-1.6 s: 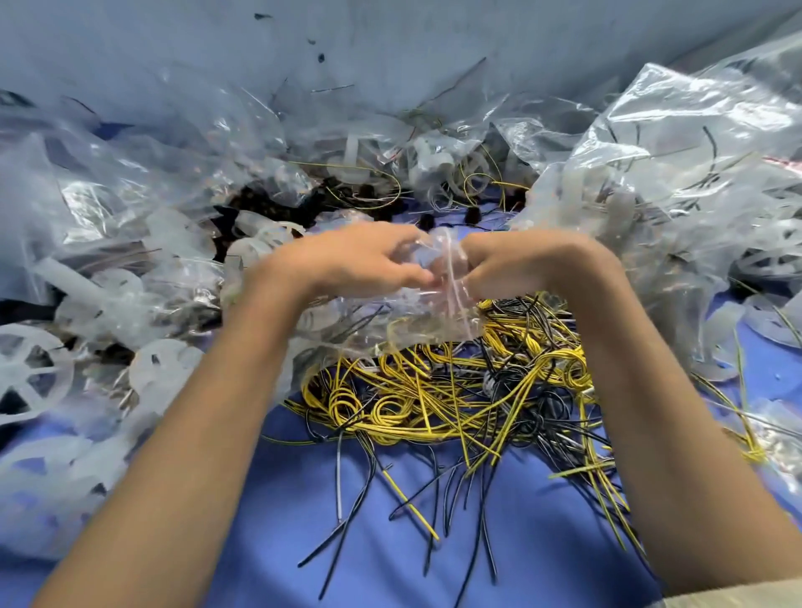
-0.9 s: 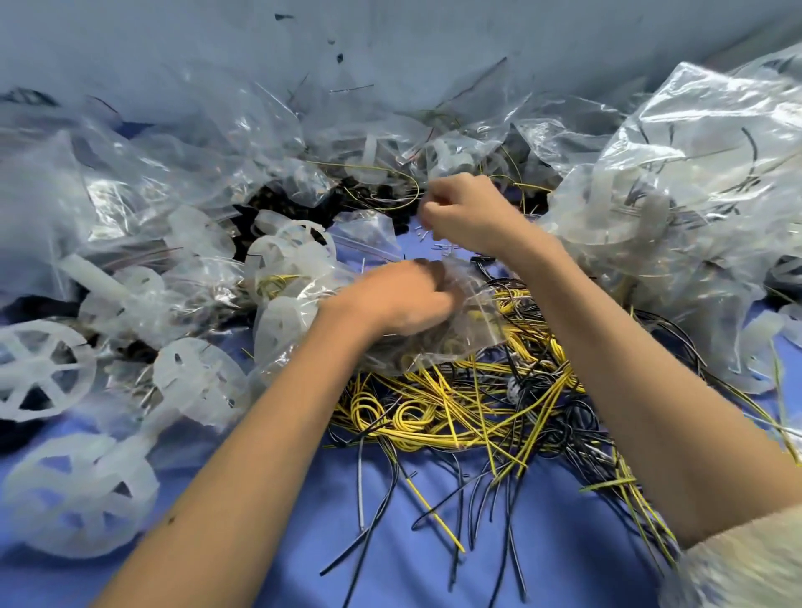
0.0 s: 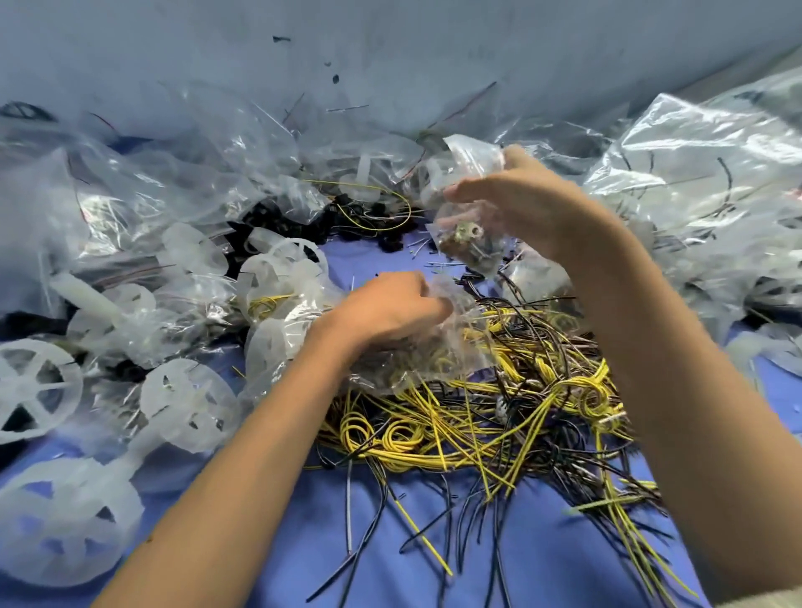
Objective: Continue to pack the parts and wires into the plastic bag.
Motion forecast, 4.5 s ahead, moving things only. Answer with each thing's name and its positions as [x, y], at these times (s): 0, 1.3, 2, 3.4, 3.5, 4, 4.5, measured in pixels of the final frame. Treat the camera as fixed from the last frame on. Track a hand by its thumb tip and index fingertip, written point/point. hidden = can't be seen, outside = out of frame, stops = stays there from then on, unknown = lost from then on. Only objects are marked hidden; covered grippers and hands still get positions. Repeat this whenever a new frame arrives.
clear zip bag with wheels and wires: [376, 349] [388, 358] [373, 332] [378, 329] [375, 330] [374, 337] [382, 321]
small bag of metal parts: [470, 213] [515, 228] [448, 260] [407, 321] [388, 322] [374, 333] [357, 330]
left hand: [449, 307]/[424, 312] [489, 311]/[484, 293] [452, 243]/[447, 253] [460, 222]/[471, 200] [450, 210]/[462, 190] [466, 221]/[476, 212] [430, 244]/[412, 253]
right hand: [440, 197]/[461, 179] [480, 224]/[500, 246] [420, 261]/[439, 292] [421, 303]/[401, 313] [424, 291]/[401, 295] [427, 312]/[404, 320] [449, 336]/[467, 348]

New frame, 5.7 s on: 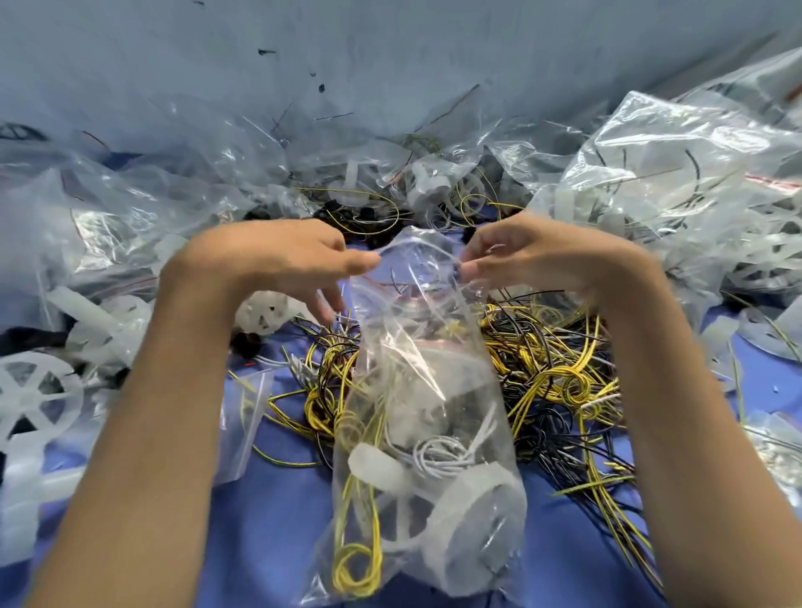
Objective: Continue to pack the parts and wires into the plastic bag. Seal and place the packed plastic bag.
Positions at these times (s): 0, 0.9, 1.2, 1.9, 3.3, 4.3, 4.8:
left hand: [383, 258]/[355, 285] [331, 262]/[339, 257] [328, 264]/[334, 255] [349, 263]/[344, 286] [366, 273]/[363, 284] [380, 276]/[378, 280] [384, 282]/[383, 285]
right hand: [456, 273]/[458, 281] [485, 274]/[481, 295] [483, 269]/[475, 291] [483, 282]/[473, 297] [457, 280]/[458, 291] [444, 283]/[449, 292] [436, 285]/[443, 294]

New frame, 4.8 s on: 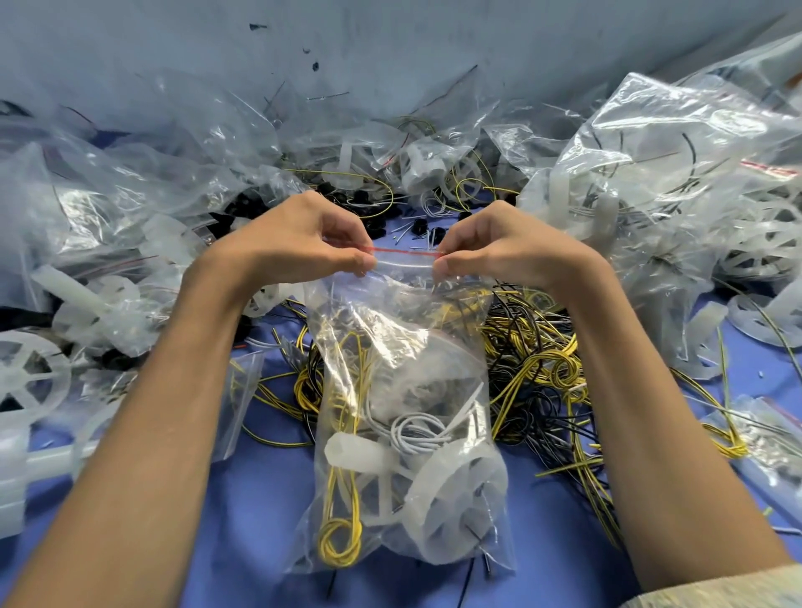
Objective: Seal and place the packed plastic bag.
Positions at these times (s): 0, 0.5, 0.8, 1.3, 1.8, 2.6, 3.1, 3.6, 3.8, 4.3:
clear zip bag with wheels and wires: [401, 411] [404, 411] [404, 414] [402, 412] [405, 414] [406, 407] [415, 334] [433, 292] [444, 271] [415, 220]
small bag of metal parts: [426, 379] [425, 376] [421, 380] [425, 376] [426, 376] [429, 373] [435, 327] [449, 284] [453, 268] [423, 217]
left hand: [376, 264]/[374, 267] [386, 259]/[383, 266] [396, 264]/[390, 269] [395, 261]/[393, 262] [397, 262]/[400, 265] [391, 255]/[377, 271] [407, 166]/[401, 183] [427, 212]/[410, 207] [423, 197]/[413, 202] [377, 146]/[370, 162]
right hand: [428, 268]/[435, 277] [418, 267]/[423, 274] [413, 263]/[417, 270] [411, 261]/[410, 266] [406, 264]/[406, 271] [403, 256]/[419, 273] [434, 164]/[454, 199] [481, 141]/[477, 171] [478, 135]/[460, 142] [413, 244]/[420, 195]

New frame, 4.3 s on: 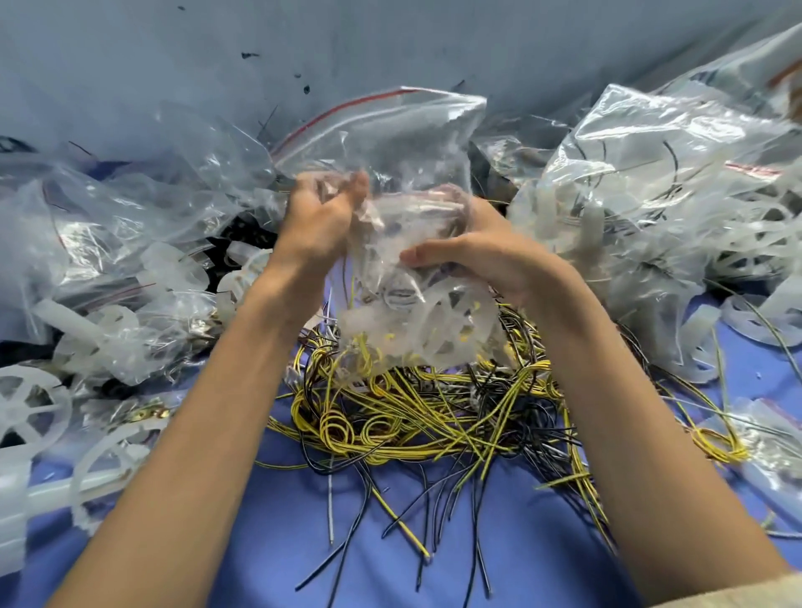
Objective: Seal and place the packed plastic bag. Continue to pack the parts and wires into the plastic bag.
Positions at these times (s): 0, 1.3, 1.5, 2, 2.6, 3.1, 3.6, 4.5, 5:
clear zip bag with wheels and wires: [403, 238] [512, 168] [484, 184] [483, 166] stops
clear zip bag: hidden hidden hidden hidden hidden [167, 216] [260, 151] [336, 256] [367, 265]
left hand: [363, 170]/[357, 185] [415, 222]/[420, 221] [435, 253]/[444, 252] [390, 233]/[397, 239] [213, 254]/[167, 226] [195, 252]/[187, 259] [290, 155]/[281, 173] [418, 258]/[379, 282] [423, 258]/[392, 251]
right hand: [402, 263]/[407, 214] [520, 154]/[549, 139] [513, 186]/[513, 193] [477, 217]/[508, 265] [416, 282]/[447, 328] [411, 288]/[436, 336] [409, 255]/[399, 280] [374, 230]/[401, 254] [381, 227]/[398, 257]

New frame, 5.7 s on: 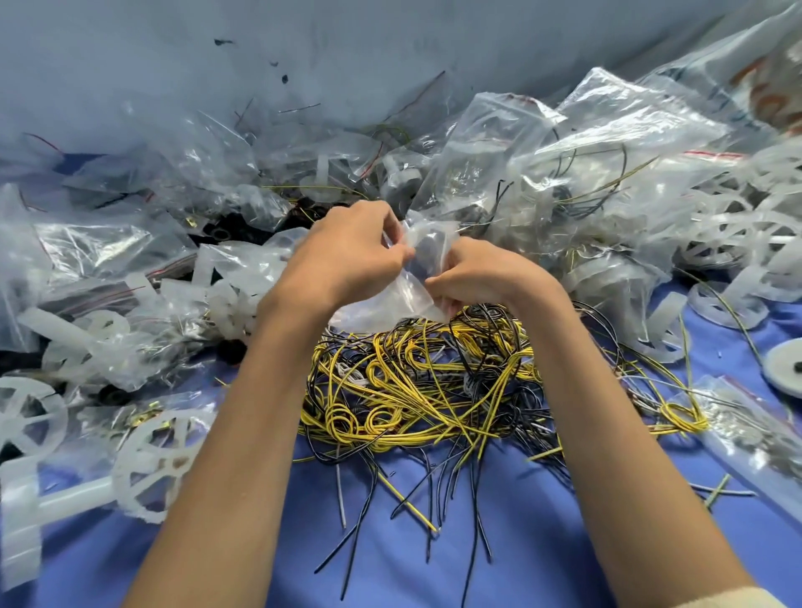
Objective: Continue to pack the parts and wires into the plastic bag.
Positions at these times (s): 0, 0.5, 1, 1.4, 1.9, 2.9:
clear zip bag: [395, 278] [409, 277] [418, 278] [417, 278] [418, 278] [410, 277]
white plastic wheel with axle: [658, 330] [658, 330] [658, 330] [668, 333] [704, 306] [444, 261]
left hand: [413, 245]/[401, 250] [396, 235]/[395, 237] [400, 234]/[399, 239] [403, 234]/[402, 234] [401, 244]/[400, 243] [410, 221]/[403, 237]
right hand: [425, 291]/[430, 305] [468, 297]/[478, 302] [489, 205]/[501, 219] [670, 283]/[683, 271] [672, 285]/[681, 246] [430, 247]/[415, 235]

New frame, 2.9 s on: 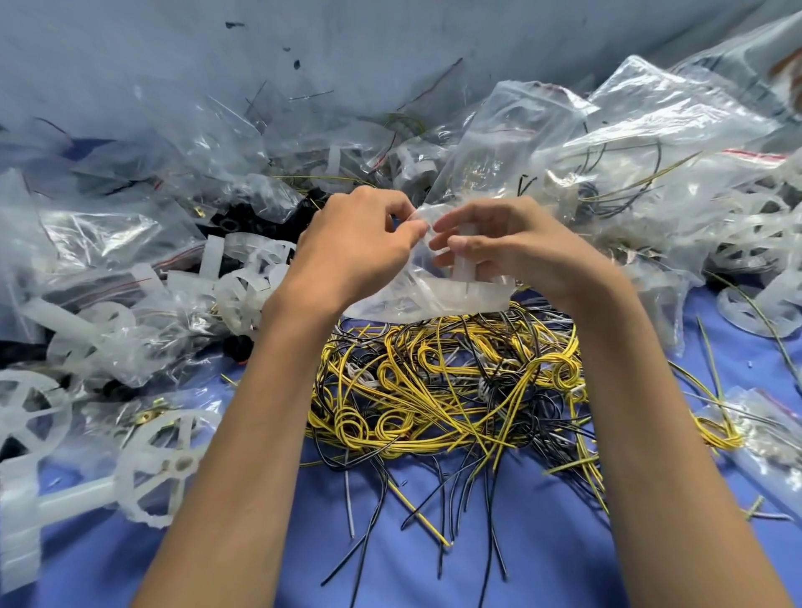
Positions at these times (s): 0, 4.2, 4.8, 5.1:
clear zip bag: [426, 276] [457, 298] [425, 268] [428, 264]
white spoked plastic wheel: [165, 466] [395, 245] [481, 241] [473, 249]
left hand: [428, 216]/[420, 233] [424, 285]/[417, 263] [429, 208]/[435, 229] [444, 198]/[456, 208]
right hand: [448, 245]/[432, 231] [388, 219]/[424, 206] [480, 202]/[503, 205] [451, 212]/[480, 216]

